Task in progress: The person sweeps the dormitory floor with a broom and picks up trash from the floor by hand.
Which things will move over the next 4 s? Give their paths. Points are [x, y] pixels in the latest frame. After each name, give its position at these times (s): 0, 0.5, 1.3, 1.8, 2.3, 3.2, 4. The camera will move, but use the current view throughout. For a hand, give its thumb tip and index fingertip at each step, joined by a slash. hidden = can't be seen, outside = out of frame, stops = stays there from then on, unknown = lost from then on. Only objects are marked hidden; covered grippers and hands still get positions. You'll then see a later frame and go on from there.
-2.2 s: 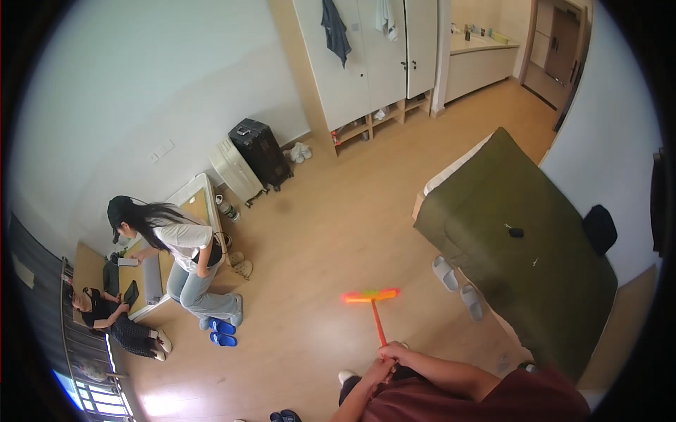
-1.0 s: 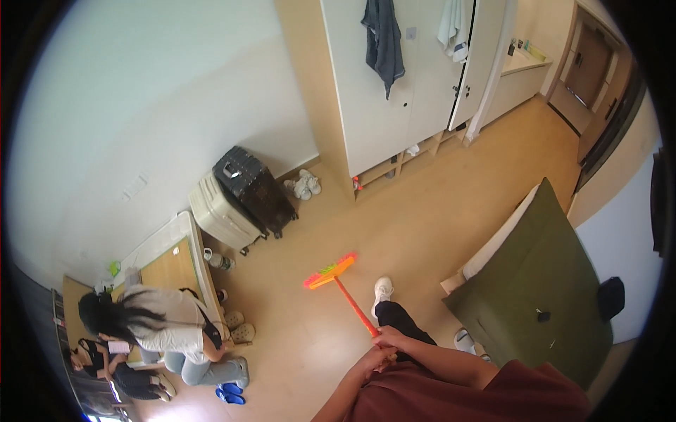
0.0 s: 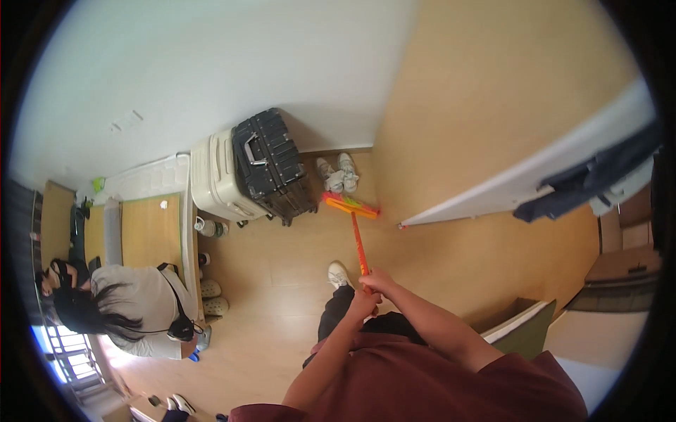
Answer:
orange broom with pink and green bristles: [357, 234] [346, 210] [309, 247] [268, 334] [233, 284] [263, 374] outside
left hand: [380, 296]/[380, 299] [359, 237]/[362, 239] [343, 278]/[345, 276] [297, 343]/[297, 342] [251, 313]/[252, 311] [254, 327]/[258, 317] outside
right hand: [360, 281]/[364, 283] [354, 237]/[356, 241] [343, 265]/[345, 265] [305, 333]/[307, 332] [273, 288]/[276, 285] [272, 328]/[273, 323] [262, 420]/[264, 418]

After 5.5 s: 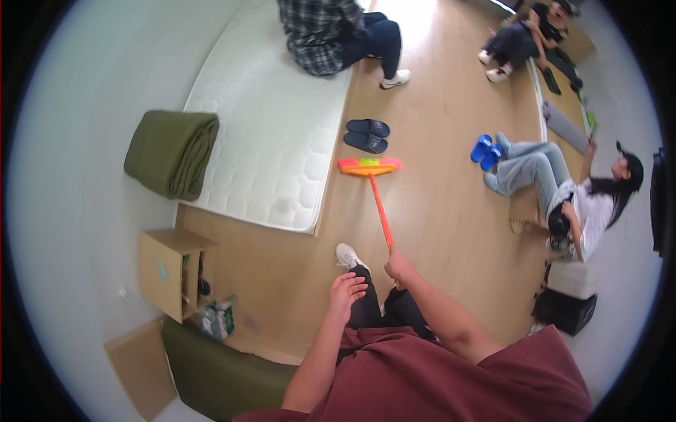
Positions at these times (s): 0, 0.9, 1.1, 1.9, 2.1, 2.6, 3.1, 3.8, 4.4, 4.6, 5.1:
orange broom with pink and green bristles: [380, 206] [398, 324] [394, 288] [355, 323] [299, 306] [276, 300] [431, 362] [411, 374] [475, 396] [490, 395] [518, 374]
left hand: [351, 281]/[355, 276] [366, 339]/[369, 335] [343, 333]/[347, 329] [267, 369]/[266, 365] [283, 365]/[286, 365] [257, 392]/[257, 393] [253, 339]/[250, 337] [329, 299]/[328, 294] [479, 397]/[476, 393] [480, 405]/[473, 404] [523, 371]/[523, 368]
right hand: [392, 265]/[396, 245] [414, 380]/[417, 372] [408, 349]/[412, 340] [401, 381]/[402, 370] [354, 356]/[354, 338] [312, 327]/[312, 322] [444, 407]/[448, 401] [338, 396]/[344, 395] [452, 404]/[448, 402] [474, 395]/[468, 393] [499, 389]/[497, 388]

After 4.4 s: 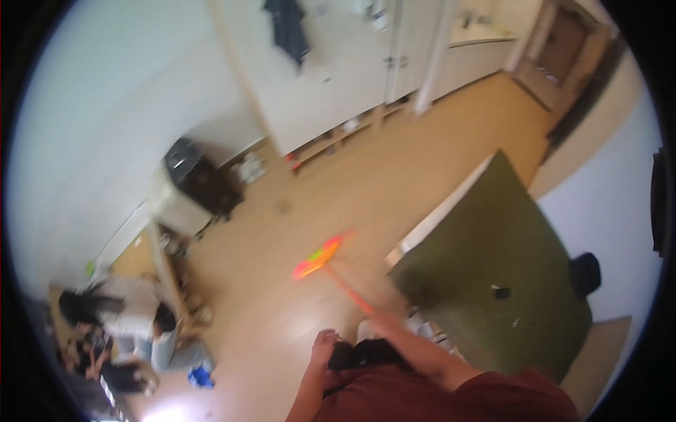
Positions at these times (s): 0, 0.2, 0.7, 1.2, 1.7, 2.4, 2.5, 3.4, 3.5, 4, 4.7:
orange broom with pink and green bristles: [343, 285] [323, 274] [279, 218] [264, 181] [250, 166] [251, 232] [255, 226] [237, 312] [235, 328] [234, 392] outside
left hand: [334, 335]/[335, 333] [342, 306]/[350, 313] [266, 254]/[265, 252] [257, 303]/[259, 302] [256, 228]/[257, 232] [328, 245]/[328, 251] [339, 253]/[340, 258] [242, 252]/[244, 258] [234, 264]/[237, 269] [236, 387]/[239, 386] outside
right hand: [373, 322]/[376, 320] [340, 311]/[347, 309] [311, 240]/[315, 237] [300, 187]/[301, 185] [280, 161]/[277, 161] [278, 190]/[273, 197] [282, 174]/[274, 180] [254, 270]/[256, 266] [249, 287]/[251, 285] [238, 362]/[236, 365] [195, 415]/[194, 415]

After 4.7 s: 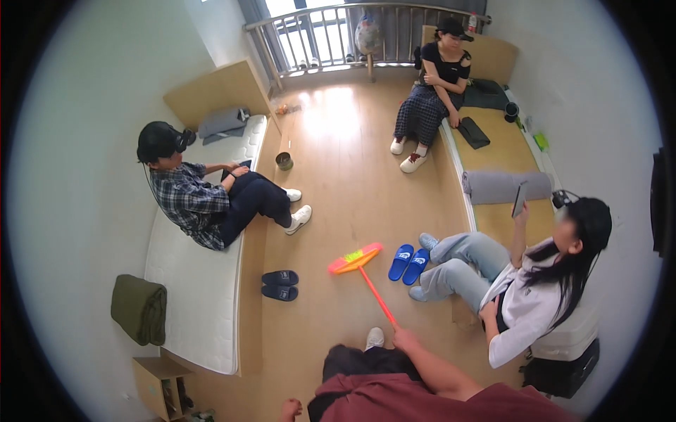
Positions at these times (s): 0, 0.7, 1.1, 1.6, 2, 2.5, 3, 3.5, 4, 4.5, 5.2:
orange broom with pink and green bristles: [374, 291] [342, 170] [328, 118] [303, 96] [311, 75] [303, 58] [303, 56] [347, 50] [344, 44] [340, 43] [327, 66]
left hand: [302, 400]/[298, 398] [306, 190]/[306, 190] [293, 150]/[292, 152] [287, 156]/[289, 154] [277, 114]/[279, 117] [302, 68]/[305, 74] [294, 72]/[295, 74] [310, 55]/[311, 58] [335, 50]/[334, 54] [333, 51]/[333, 53] [324, 73]/[325, 79]
right hand: [397, 336]/[396, 323] [360, 197]/[360, 192] [345, 133]/[345, 131] [318, 102]/[317, 103] [328, 73]/[328, 75] [318, 49]/[320, 53] [308, 52]/[310, 54] [335, 54]/[342, 56] [331, 41]/[332, 43] [326, 29]/[327, 33] [320, 44]/[322, 47]

